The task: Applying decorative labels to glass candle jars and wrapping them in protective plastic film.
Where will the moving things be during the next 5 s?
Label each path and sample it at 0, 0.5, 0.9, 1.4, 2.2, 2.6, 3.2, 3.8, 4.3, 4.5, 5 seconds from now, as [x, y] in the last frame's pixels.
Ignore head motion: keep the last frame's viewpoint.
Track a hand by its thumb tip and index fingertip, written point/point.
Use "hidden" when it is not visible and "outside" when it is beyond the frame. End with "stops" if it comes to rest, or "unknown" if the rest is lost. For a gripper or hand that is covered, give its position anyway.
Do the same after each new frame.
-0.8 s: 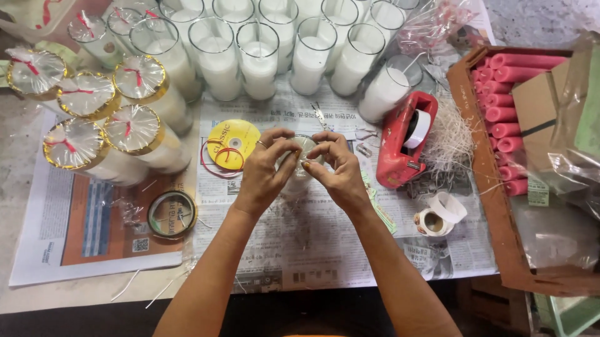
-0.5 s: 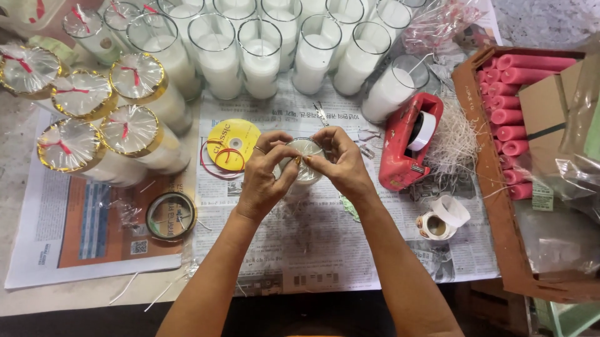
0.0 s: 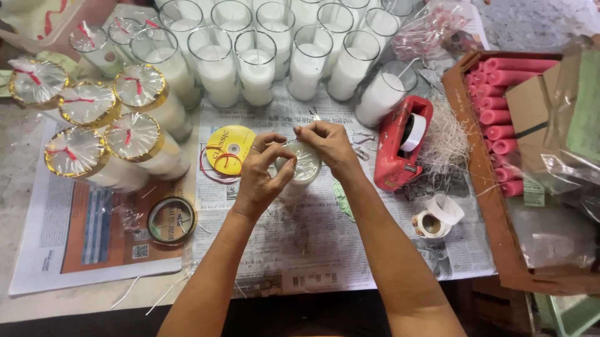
glass candle jar with gold rim in clear plastic film: [299, 168] [301, 168] [302, 168] [303, 169] [295, 169] [300, 177] [307, 170] [300, 181] [301, 175] [301, 173] [302, 168]
left hand: [293, 159]/[292, 157] [295, 158]/[295, 157] [296, 157]/[295, 156] [296, 157]/[295, 155] [279, 198]/[295, 201] [267, 175]/[305, 182] [327, 193]/[300, 142] [313, 144]/[311, 141] [319, 147]/[318, 148] [325, 153]/[319, 133] [253, 227]/[242, 202]
right hand: [295, 130]/[298, 135] [408, 161]/[409, 160] [409, 183]/[407, 183] [393, 188]/[390, 185] [294, 169]/[294, 117] [286, 158]/[286, 150] [321, 149]/[316, 146] [285, 182]/[296, 138] [296, 159]/[306, 146] [293, 151]/[302, 133] [460, 178]/[452, 174]

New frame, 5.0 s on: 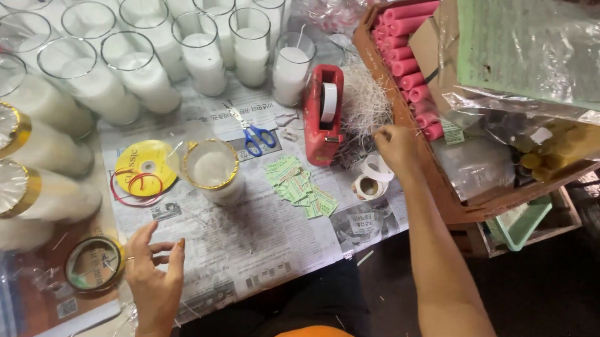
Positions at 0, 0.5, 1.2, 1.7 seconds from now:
left hand: [178, 246]/[156, 224] [211, 240]/[202, 220] [227, 253]/[227, 241] [248, 248]/[249, 238]
right hand: [378, 136]/[372, 134] [403, 124]/[397, 126] [390, 133]/[392, 127] [391, 117]/[385, 119]

